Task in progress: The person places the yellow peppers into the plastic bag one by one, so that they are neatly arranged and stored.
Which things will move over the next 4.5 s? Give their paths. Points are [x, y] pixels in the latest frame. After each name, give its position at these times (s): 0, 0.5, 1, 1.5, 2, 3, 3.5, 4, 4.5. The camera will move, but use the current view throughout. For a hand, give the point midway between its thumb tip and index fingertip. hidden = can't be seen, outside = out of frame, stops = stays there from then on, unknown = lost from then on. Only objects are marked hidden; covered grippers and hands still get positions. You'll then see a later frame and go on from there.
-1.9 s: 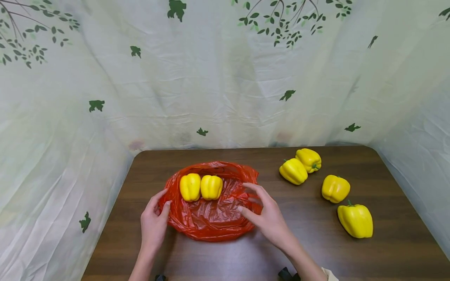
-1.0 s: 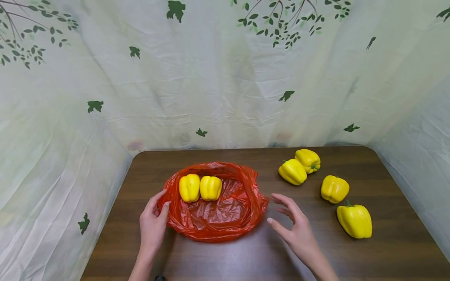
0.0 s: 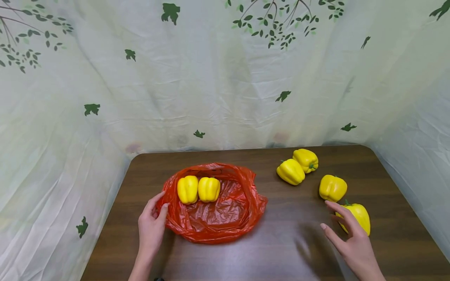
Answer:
yellow bell pepper: [354, 219] [354, 219] [354, 219] [351, 220] [352, 219] [345, 218] [335, 215] [324, 210] [312, 205]
right hand: [317, 213] [338, 216] [345, 217] [345, 217] [345, 217] [339, 215] [330, 212] [318, 208] [308, 204]

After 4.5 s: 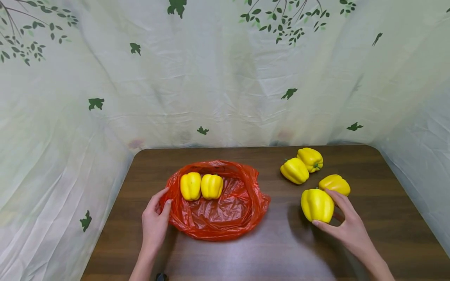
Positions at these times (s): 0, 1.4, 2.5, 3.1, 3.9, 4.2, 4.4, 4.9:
yellow bell pepper: [317, 206] [285, 200] [254, 197] [240, 195] [234, 187] stops
right hand: [312, 205] [280, 200] [250, 198] [233, 195] [226, 185] stops

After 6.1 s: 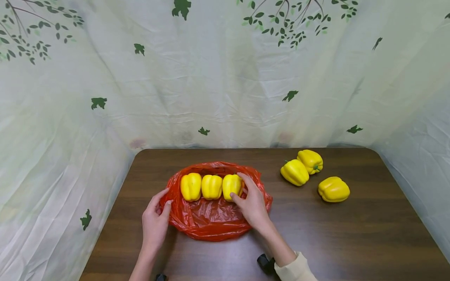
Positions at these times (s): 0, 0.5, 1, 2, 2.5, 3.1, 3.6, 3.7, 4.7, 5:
right hand: [227, 183] [231, 183] [245, 186] [286, 192] [306, 195] [326, 191] [330, 186] [330, 186] [327, 189] [327, 192]

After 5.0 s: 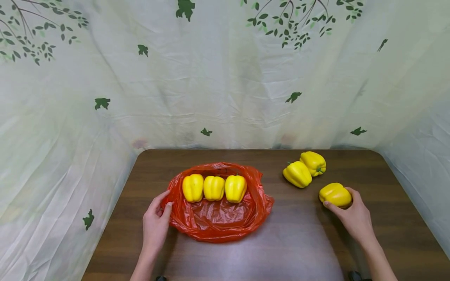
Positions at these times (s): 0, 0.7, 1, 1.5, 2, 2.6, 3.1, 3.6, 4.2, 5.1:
yellow bell pepper: [335, 196] [327, 195] [321, 190] [308, 187] [294, 187] [276, 191] [257, 196] [239, 202] [219, 205] [202, 210]
right hand: [330, 194] [321, 193] [316, 189] [303, 186] [288, 189] [270, 192] [251, 198] [233, 204] [212, 207] [195, 210]

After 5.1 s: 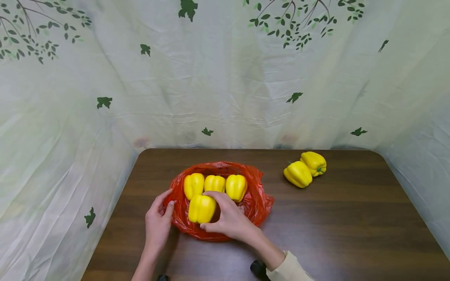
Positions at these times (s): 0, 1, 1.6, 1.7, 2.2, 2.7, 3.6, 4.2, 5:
yellow bell pepper: [202, 209] [195, 212] stops
right hand: [196, 209] [188, 211] [185, 213] [186, 212] [188, 210] [195, 205] [220, 203] [239, 195] [258, 186]

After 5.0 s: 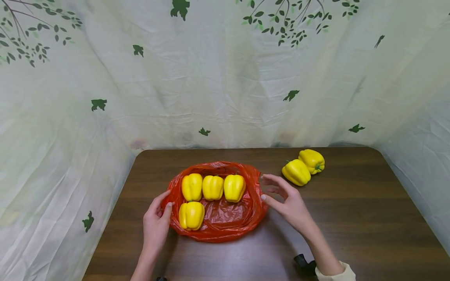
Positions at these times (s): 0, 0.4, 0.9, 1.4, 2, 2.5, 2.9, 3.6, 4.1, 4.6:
right hand: [256, 186] [265, 184] [278, 181] [287, 177] [291, 173] [292, 172] [292, 172] [289, 169] stops

